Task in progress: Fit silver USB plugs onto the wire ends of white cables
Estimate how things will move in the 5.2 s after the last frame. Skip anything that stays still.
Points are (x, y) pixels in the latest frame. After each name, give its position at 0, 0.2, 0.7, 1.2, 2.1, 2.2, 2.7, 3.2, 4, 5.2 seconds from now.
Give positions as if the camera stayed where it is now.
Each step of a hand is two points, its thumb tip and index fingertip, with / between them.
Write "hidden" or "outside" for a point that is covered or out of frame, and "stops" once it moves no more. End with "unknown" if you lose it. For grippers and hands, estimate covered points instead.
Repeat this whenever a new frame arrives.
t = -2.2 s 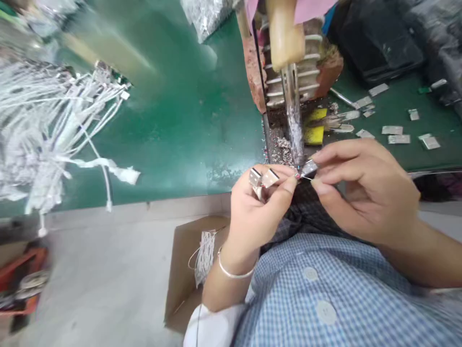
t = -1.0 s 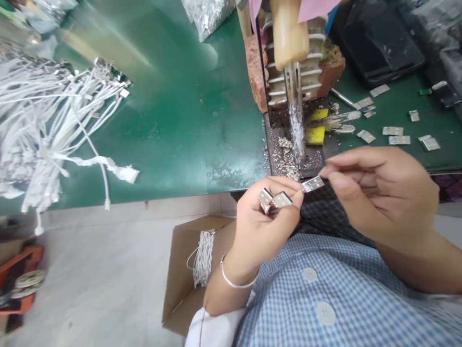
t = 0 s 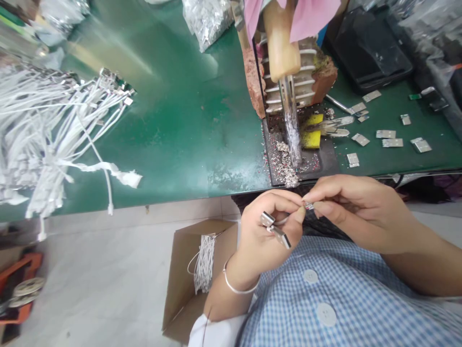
small bunch of white cables with silver USB plugs: (279, 223) (280, 224) (278, 212) (273, 193) (272, 192) (272, 192) (275, 195) (274, 196) (281, 212) (185, 280)
left hand: (303, 212)/(304, 222) (302, 209)/(301, 216) (301, 204)/(296, 213) (293, 186)/(292, 195) (293, 184)/(292, 194) (293, 184)/(292, 192) (296, 188)/(295, 198) (296, 187)/(294, 194) (298, 202)/(297, 210) (186, 272)/(179, 269)
right hand: (312, 205)/(303, 208) (310, 203)/(305, 205) (315, 196)/(305, 194) (316, 186)/(318, 192) (313, 184)/(316, 193) (312, 184)/(315, 191) (311, 187)/(316, 195) (310, 184)/(314, 192) (315, 203)/(319, 209) (297, 232)/(299, 239)

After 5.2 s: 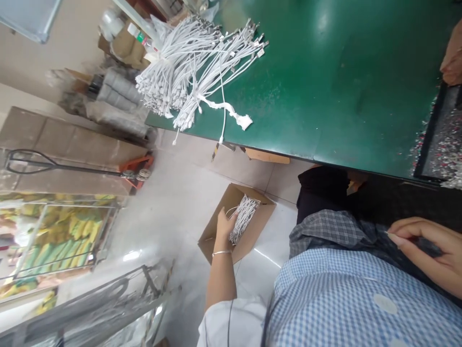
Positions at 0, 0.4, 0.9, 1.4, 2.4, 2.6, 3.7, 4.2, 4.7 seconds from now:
left hand: (237, 209)/(232, 204) (299, 204)/(294, 197) (333, 193)/(327, 184) (321, 191)/(318, 179) (326, 183)/(321, 176) (325, 183)/(321, 176) (325, 184)/(320, 176) (324, 184)/(320, 177) (342, 208)/(331, 199)
right hand: (393, 235)/(398, 242) (367, 242)/(371, 250) (390, 267)/(396, 275) (377, 257)/(378, 258) (323, 216)/(321, 207) (323, 215)/(320, 206) (322, 215)/(319, 206) (323, 215)/(319, 206) (330, 220)/(328, 215)

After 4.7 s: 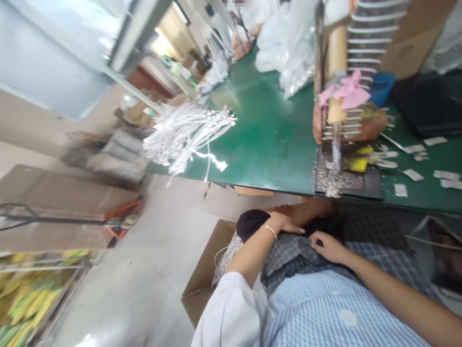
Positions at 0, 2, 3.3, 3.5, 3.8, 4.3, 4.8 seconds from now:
white cable with silver USB plug: hidden (279, 241) (337, 235) (337, 231) (337, 230) (337, 231) (335, 234)
left hand: (305, 228)/(298, 221) (275, 285)/(277, 274) (333, 238)/(335, 243) (332, 236)/(335, 243) (330, 231)/(333, 235) (332, 235)/(335, 241) (335, 241)/(333, 243)
right hand: (304, 243)/(303, 239) (277, 241)/(284, 247) (343, 230)/(342, 239) (344, 229)/(340, 236) (347, 228)/(341, 232) (348, 226)/(345, 230) (345, 225)/(345, 229)

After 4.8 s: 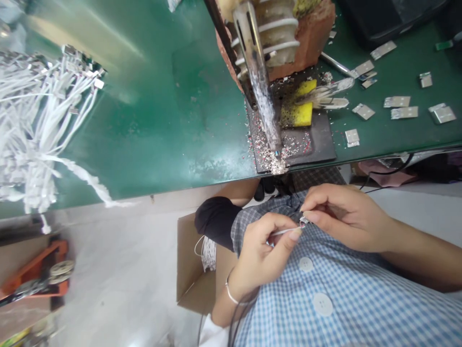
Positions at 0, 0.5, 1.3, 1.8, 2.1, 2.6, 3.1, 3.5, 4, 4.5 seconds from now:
white cable with silver USB plug: (297, 227) (296, 219) (292, 219) (285, 199) (281, 186) (279, 179) (279, 169) (278, 166) (277, 165) (276, 169)
thin solder wire: hidden hidden hidden (297, 204) (289, 192) (290, 183) (290, 173) (288, 168) (289, 168) (288, 174)
left hand: (299, 233)/(297, 235) (294, 226)/(295, 232) (291, 223)/(289, 233) (281, 201)/(277, 213) (277, 189)/(274, 201) (275, 184)/(272, 198) (277, 173)/(269, 186) (275, 170)/(268, 180) (274, 170)/(267, 181) (275, 174)/(270, 186)
right hand: (306, 213)/(307, 218) (303, 215)/(307, 215) (299, 217)/(304, 218) (307, 204)/(306, 216) (300, 197)/(304, 207) (301, 186)/(305, 199) (300, 175)/(305, 186) (298, 169)/(305, 179) (297, 168)/(307, 178) (297, 175)/(304, 185)

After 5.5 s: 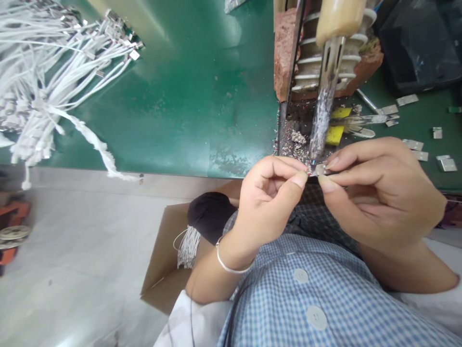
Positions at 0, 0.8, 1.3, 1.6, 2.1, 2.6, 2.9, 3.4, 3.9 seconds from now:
white cable with silver USB plug: (310, 172) (309, 169) (307, 174) (308, 171) (311, 172) (306, 178) (309, 193) (312, 207) (310, 197)
left hand: (308, 174)/(303, 187) (310, 173)/(301, 183) (305, 178)/(300, 187) (306, 175)/(303, 187) (310, 177)/(306, 187) (304, 183)/(299, 195) (307, 196)/(304, 208) (311, 210)/(307, 219) (305, 197)/(302, 209)
right hand: (321, 182)/(330, 189) (320, 184)/(331, 193) (318, 187)/(327, 191) (321, 183)/(330, 189) (324, 182)/(334, 188) (317, 189)/(323, 197) (340, 185)/(345, 184) (322, 207)/(318, 211) (336, 188)/(329, 185)

